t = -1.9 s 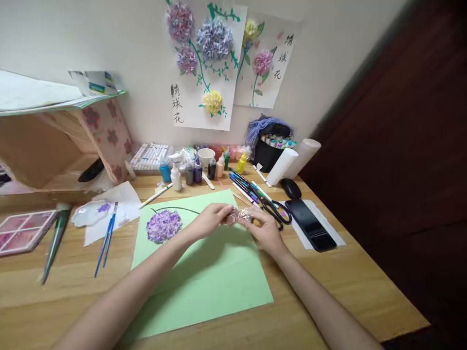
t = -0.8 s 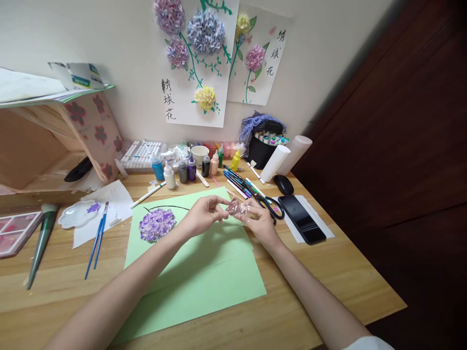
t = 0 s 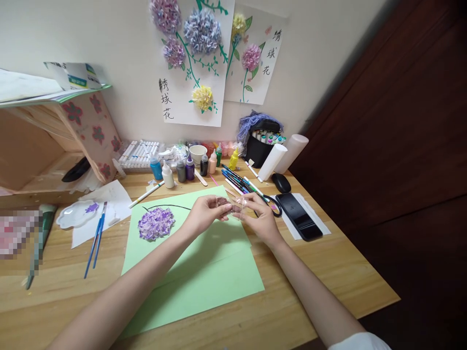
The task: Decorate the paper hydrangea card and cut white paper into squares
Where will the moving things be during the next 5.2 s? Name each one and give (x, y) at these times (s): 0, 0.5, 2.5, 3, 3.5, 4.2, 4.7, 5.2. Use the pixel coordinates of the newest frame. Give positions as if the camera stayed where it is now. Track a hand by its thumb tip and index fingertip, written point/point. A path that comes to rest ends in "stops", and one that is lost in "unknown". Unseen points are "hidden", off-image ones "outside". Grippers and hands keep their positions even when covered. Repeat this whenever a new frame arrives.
clear plastic bag of brown clay: (238, 205) (241, 226) (226, 203) stops
left hand: (238, 205)/(233, 208) (247, 225)/(238, 228) (196, 210)/(229, 209) (215, 240)/(223, 234) (198, 241)/(202, 233) (193, 251)/(203, 250) (192, 253)/(203, 251) (193, 256)/(199, 263)
right hand: (234, 214)/(233, 203) (241, 230)/(236, 228) (206, 240)/(202, 209) (202, 247)/(191, 220) (207, 222)/(200, 218) (212, 232)/(196, 218) (207, 229)/(201, 206) (171, 228)/(178, 195)

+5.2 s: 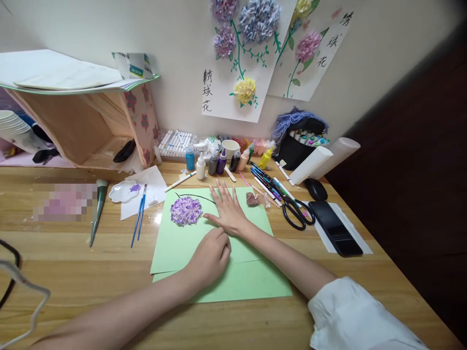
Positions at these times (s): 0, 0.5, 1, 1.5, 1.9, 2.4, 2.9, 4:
small piece of brown clay: (230, 216) (230, 216) (229, 218) (229, 220) (230, 222) (221, 233) stops
pink makeup palette: (64, 203) (64, 203) (64, 203) (64, 203) (64, 203) (64, 203) (58, 213) (118, 242)
left hand: (224, 247)/(230, 256) (223, 247)/(230, 255) (225, 246)/(229, 255) (224, 246)/(229, 254) (224, 248)/(232, 248) (108, 213)/(105, 204) (65, 219)/(46, 216) (101, 269)/(131, 235)
right hand: (203, 217)/(211, 187) (236, 201)/(227, 183) (231, 241)/(223, 216) (235, 238)/(226, 218) (239, 235)/(228, 218) (224, 227)/(212, 210) (121, 214)/(108, 212) (100, 254)/(120, 219)

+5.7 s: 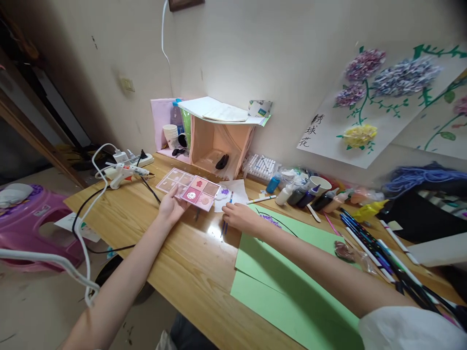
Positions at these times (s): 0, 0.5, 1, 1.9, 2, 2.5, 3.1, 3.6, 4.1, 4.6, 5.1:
pink makeup palette: (197, 192) (192, 191) (184, 184) (207, 203) stops
green-handled makeup brush: (196, 214) (196, 214) (198, 207) (227, 184) (231, 179) (227, 183) (229, 184) (228, 188) (236, 182) (277, 190) (304, 212)
left hand: (179, 186)/(190, 181) (173, 186)/(184, 180) (164, 184)/(173, 176) (188, 192)/(199, 187) (189, 192)/(199, 188) (189, 193)/(199, 189) (190, 194)/(200, 189) stops
right hand: (228, 219)/(229, 221) (229, 216)/(228, 218) (203, 202)/(203, 205) (232, 183)/(228, 183) (231, 183)/(227, 183) (230, 183)/(226, 182) (231, 184)/(228, 183) (231, 187)/(227, 188) (244, 179)/(241, 180) (298, 188)/(294, 186) (309, 214)/(301, 211)

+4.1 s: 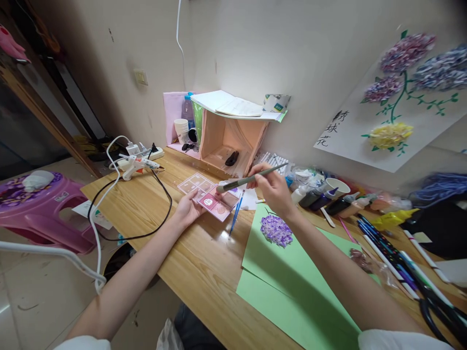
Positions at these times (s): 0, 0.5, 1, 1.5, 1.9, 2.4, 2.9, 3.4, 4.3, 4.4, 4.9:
green-handled makeup brush: (248, 179) (291, 190) (320, 215) (322, 214) (327, 213) (334, 215) (337, 229) (328, 219) (322, 210) (326, 210) (324, 236)
right hand: (257, 177)/(253, 177) (315, 189)/(311, 187) (326, 217)/(316, 213) (329, 214)/(319, 211) (337, 214)/(328, 212) (344, 221)/(336, 216) (342, 230)/(333, 225) (333, 222)/(324, 219) (324, 211)/(317, 209) (331, 212)/(324, 210) (327, 243)/(318, 239)

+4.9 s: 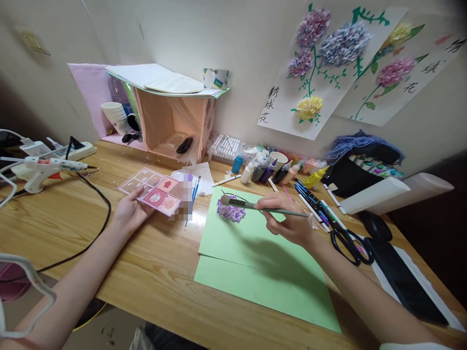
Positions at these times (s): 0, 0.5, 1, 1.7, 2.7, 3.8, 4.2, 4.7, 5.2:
green-handled makeup brush: (259, 207) (276, 207) (282, 203) (265, 202) (272, 193) (279, 197) (278, 207) (276, 211) (279, 205)
right hand: (262, 212)/(254, 211) (289, 210)/(282, 207) (290, 205)/(284, 203) (269, 204)/(261, 204) (271, 194)/(265, 193) (289, 193)/(286, 194) (291, 200)/(287, 202) stops

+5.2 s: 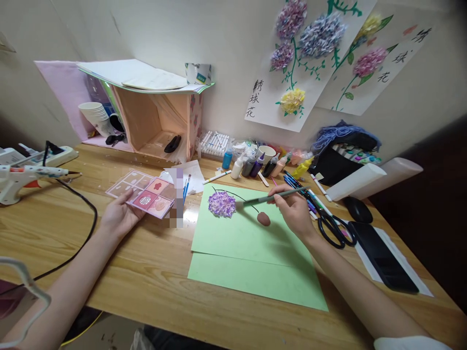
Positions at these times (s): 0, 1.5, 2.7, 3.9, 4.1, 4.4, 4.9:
pink makeup palette: (153, 196) (163, 208) (162, 208) (171, 218) (171, 218) (170, 216) (165, 209)
green-handled makeup brush: (267, 198) (271, 209) (243, 215) (206, 207) (215, 192) (233, 188) (237, 209)
left hand: (134, 190)/(146, 181) (147, 194)/(158, 189) (147, 195)/(157, 188) (152, 197)/(167, 195) (152, 197)/(167, 195) (152, 197)/(164, 193) (146, 197)/(157, 190)
right hand: (277, 193)/(272, 195) (276, 207)/(270, 208) (252, 216)/(243, 216) (213, 209)/(204, 210) (224, 189)/(217, 190) (245, 182)/(238, 184) (239, 212)/(228, 213)

